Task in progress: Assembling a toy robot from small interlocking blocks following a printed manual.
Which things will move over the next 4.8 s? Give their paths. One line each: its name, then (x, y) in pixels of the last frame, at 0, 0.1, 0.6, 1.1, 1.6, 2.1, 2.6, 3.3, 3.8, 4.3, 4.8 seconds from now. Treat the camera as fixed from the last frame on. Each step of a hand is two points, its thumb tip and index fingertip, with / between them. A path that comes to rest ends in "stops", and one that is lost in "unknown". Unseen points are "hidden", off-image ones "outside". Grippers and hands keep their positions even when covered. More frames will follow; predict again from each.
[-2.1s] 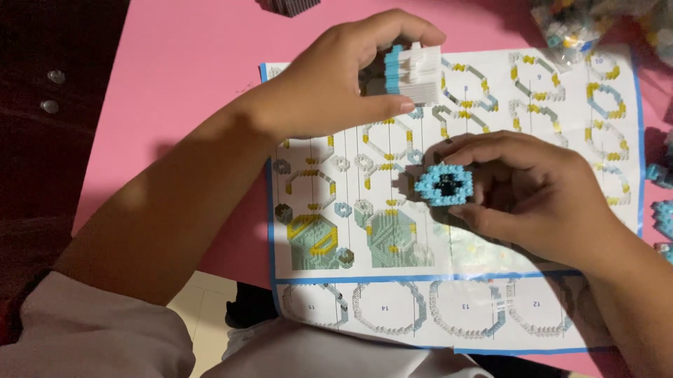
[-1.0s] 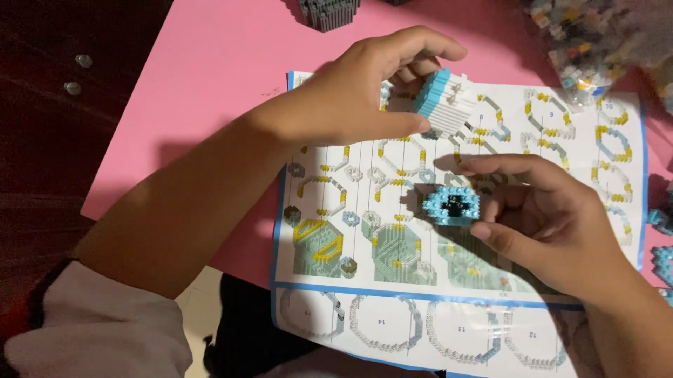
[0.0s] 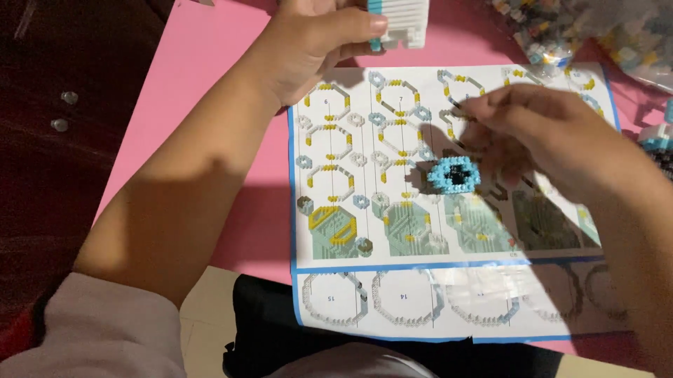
white block assembly with light-blue stripe: (400, 21) (402, 20) (433, 61) (441, 79) (438, 84) (438, 83) (437, 83) (431, 84) (434, 83) (429, 81) (413, 61)
white block ring: hidden hidden hidden hidden hidden hidden hidden hidden hidden (456, 100) (483, 82)
left hand: (381, 26)/outside (386, 35)/outside (418, 81)/(432, 22) (431, 104)/(446, 47) (443, 103)/(451, 63) (444, 100)/(450, 65) (442, 100)/(449, 65) (437, 104)/(440, 67) (445, 98)/(448, 62) (444, 98)/(449, 59) (425, 62)/(428, 33)
right hand: (471, 108)/(466, 127) (481, 84)/(471, 84) (460, 101)/(451, 83) (455, 107)/(461, 83) (447, 110)/(443, 94) (447, 109)/(447, 104) (448, 107)/(448, 105) (443, 116)/(439, 97) (445, 113)/(449, 100) (455, 104)/(448, 98) (484, 85)/(476, 56)

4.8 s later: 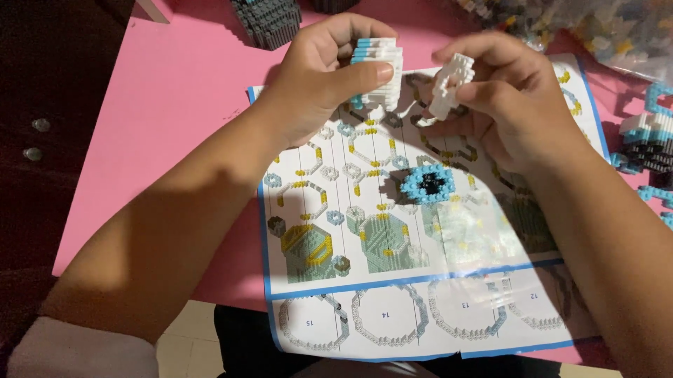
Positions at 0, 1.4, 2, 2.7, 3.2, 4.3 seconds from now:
white block assembly with light-blue stripe: (377, 69) (351, 37) (356, 40) (358, 46) (361, 50) (361, 53)
white block ring: (451, 86) (440, 178) (451, 158) (463, 146) (462, 146) (452, 153)
left hand: (388, 70)/(390, 39) (366, 38)/(356, 28) (374, 47)/(357, 44) (376, 55)/(360, 33) (377, 64)/(362, 48) (377, 69)/(353, 67)
right hand: (452, 89)/(442, 59) (447, 211)/(443, 164) (456, 189)/(459, 137) (460, 178)/(514, 100) (463, 177)/(516, 99) (456, 195)/(474, 125)

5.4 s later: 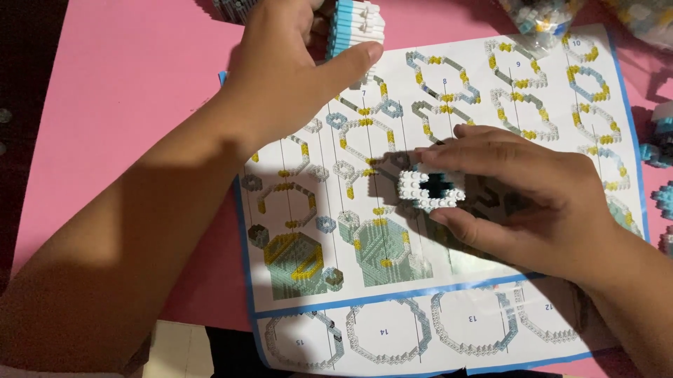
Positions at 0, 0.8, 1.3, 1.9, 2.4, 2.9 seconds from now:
white block assembly with light-blue stripe: (356, 29) (355, 30) (357, 29) (346, 19) stops
light-blue and black hollow block assembly: (433, 192) (433, 192) (433, 192) (464, 154) (480, 142) (485, 138)
white block ring: (431, 187) (418, 141) (410, 112) (434, 105) (459, 99) (453, 129)
left hand: (374, 48)/(346, 48) (375, 50)/(341, 45) (380, 52)/(343, 37) (391, 140)/(398, 108) (446, 125)/(457, 94) (445, 164)/(442, 63)
right hand: (436, 224)/(430, 165) (411, 268)/(403, 165) (418, 212)/(429, 131) (456, 181)/(467, 124) (467, 178)/(480, 105) (464, 181)/(491, 109)

